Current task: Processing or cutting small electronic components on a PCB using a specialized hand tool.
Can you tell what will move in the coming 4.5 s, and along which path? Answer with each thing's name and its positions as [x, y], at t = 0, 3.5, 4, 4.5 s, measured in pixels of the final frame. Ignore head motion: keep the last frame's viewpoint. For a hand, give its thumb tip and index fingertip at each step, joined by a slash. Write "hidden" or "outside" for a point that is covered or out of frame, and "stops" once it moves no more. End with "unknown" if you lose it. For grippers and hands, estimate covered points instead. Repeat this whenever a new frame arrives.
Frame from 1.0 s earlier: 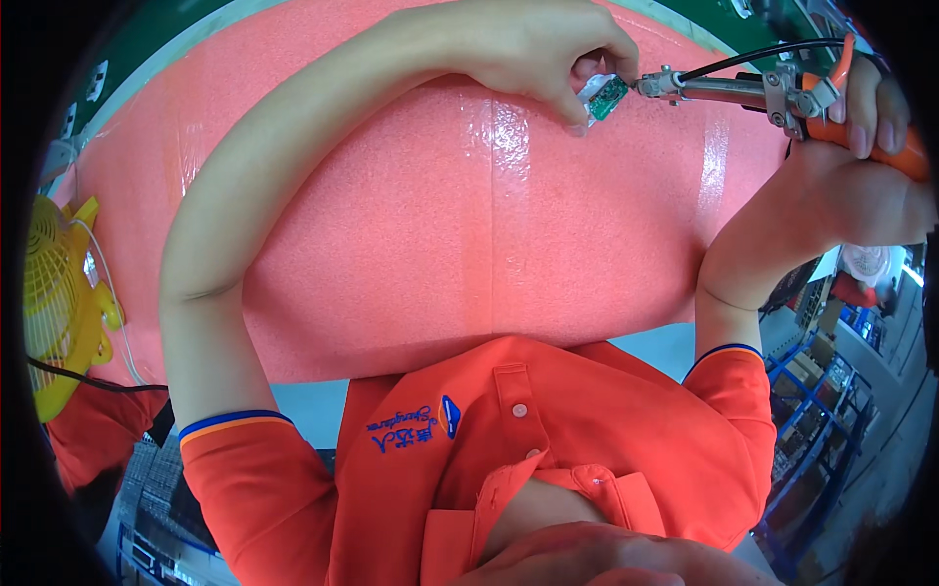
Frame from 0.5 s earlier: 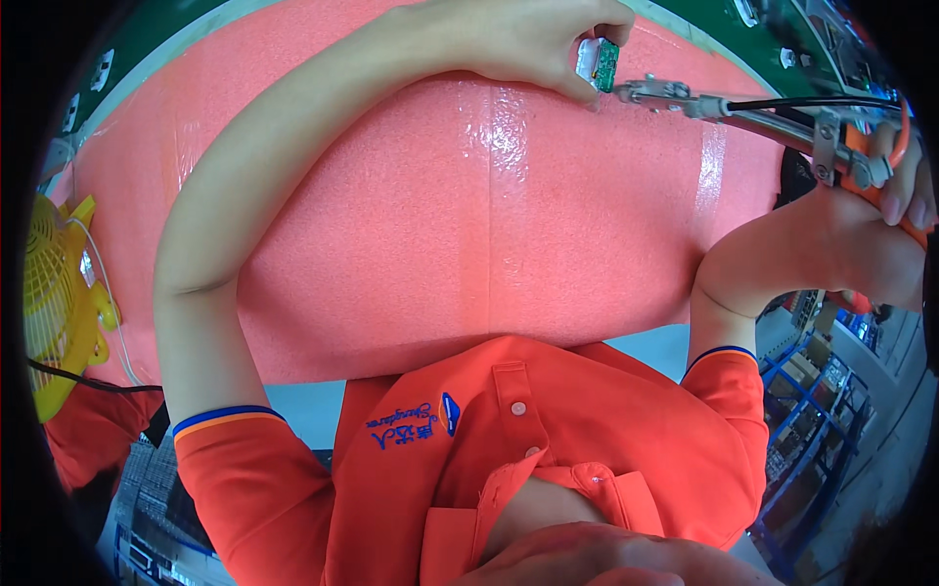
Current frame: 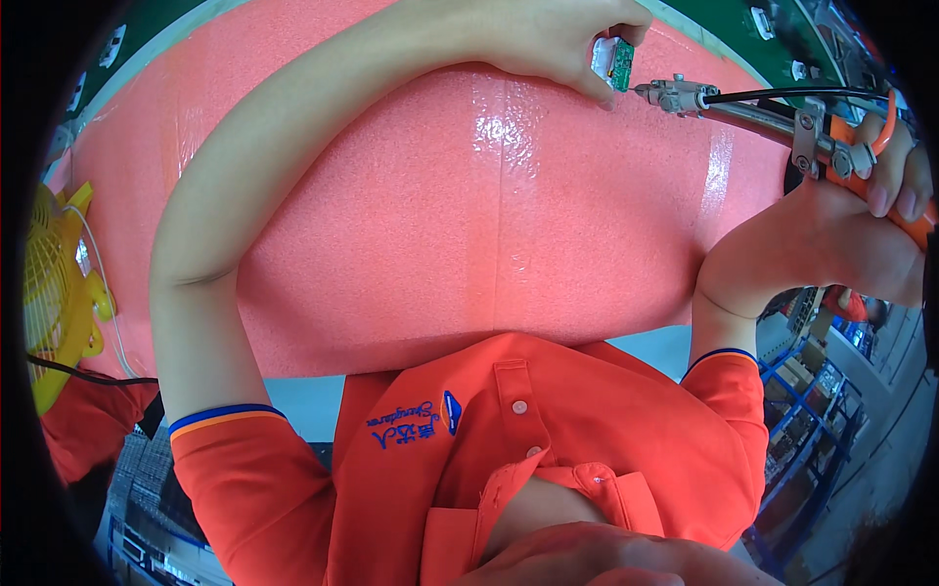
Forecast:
small white module with green circuit board: hidden [614, 97] [612, 96] [610, 55]
orange-handled soldering gun: [810, 141] hidden hidden [832, 149]
left hand: [607, 92]/[617, 41] [595, 118]/[639, 84] [601, 119]/[646, 81] [608, 88]/[634, 39]

